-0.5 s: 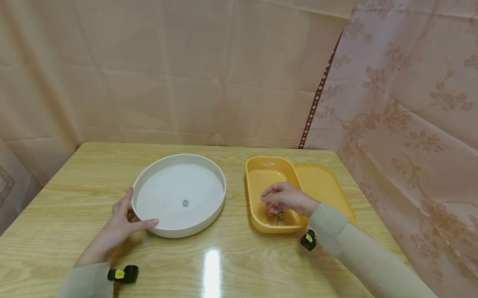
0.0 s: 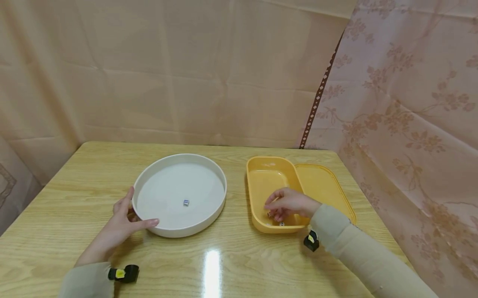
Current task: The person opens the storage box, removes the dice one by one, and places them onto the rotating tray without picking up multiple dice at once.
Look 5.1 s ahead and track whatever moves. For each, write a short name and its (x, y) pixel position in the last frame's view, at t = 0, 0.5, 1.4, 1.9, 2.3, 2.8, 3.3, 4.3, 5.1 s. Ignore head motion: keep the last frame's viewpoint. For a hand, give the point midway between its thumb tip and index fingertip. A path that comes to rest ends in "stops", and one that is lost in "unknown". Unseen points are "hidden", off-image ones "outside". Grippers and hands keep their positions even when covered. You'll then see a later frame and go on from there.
small white die: (270, 214) (270, 214) (270, 213) (269, 213) (270, 210) (269, 204) (266, 198) (251, 182) (228, 179)
right hand: (266, 207) (269, 211) (270, 216) (269, 216) (269, 213) (270, 206) (267, 199) (250, 184) (227, 181)

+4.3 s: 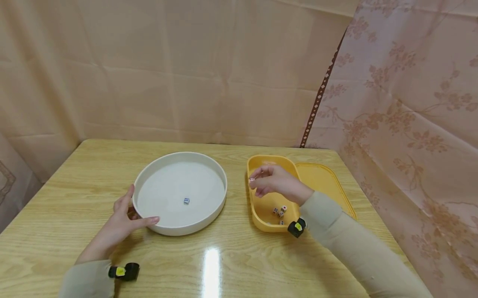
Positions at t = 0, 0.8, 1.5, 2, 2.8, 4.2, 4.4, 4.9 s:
small white die: (252, 180) (229, 178) (211, 179) (201, 182) (191, 180) (186, 183) (186, 183) (186, 194)
right hand: (251, 183) (227, 179) (211, 181) (201, 183) (192, 180) (187, 183) (186, 184) (184, 188)

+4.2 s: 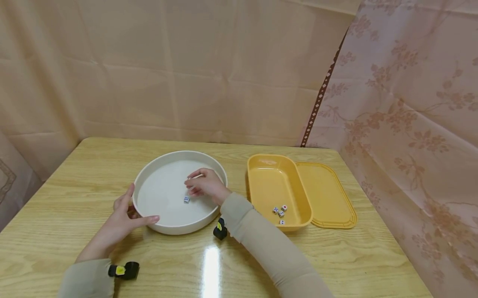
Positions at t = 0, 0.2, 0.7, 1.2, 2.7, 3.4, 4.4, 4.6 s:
small white die: (187, 181) (186, 181) (186, 192) stops
right hand: (187, 181) (186, 182) (185, 187) (184, 187) (194, 179) (210, 187) (246, 193) (253, 193)

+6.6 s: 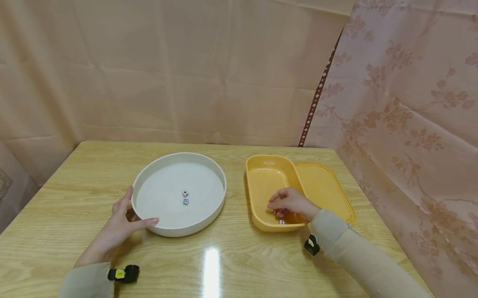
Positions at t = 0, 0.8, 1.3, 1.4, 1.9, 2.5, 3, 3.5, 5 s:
small white die: (275, 211) (275, 211) (273, 210) (273, 210) (273, 210) (272, 209) (272, 203) (271, 196) (232, 187)
right hand: (270, 204) (270, 204) (271, 208) (271, 210) (271, 212) (270, 212) (271, 207) (270, 199) (230, 190)

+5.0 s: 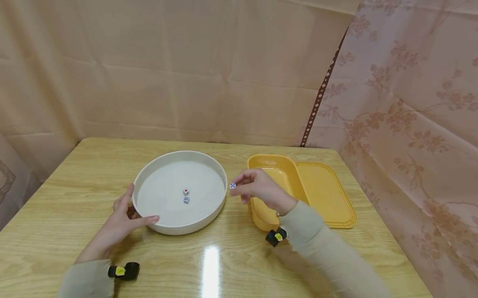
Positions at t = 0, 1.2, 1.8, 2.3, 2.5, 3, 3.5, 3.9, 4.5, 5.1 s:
small white die: (233, 186) (192, 197) (179, 197) (174, 200) (174, 202) (175, 203) (175, 204) (175, 205) (171, 214) (171, 214)
right hand: (231, 190) (192, 201) (178, 202) (173, 205) (173, 207) (175, 209) (175, 209) (175, 209) (174, 204) (178, 191)

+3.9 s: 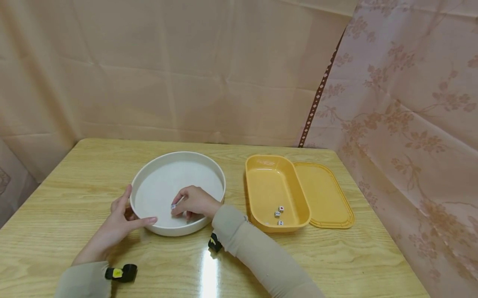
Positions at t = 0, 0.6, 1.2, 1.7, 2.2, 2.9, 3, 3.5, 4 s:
small white die: (173, 206) (169, 215) stops
right hand: (173, 210) (172, 204) (176, 192) (194, 188) (216, 190) (252, 193) (257, 195) (269, 198) (276, 197)

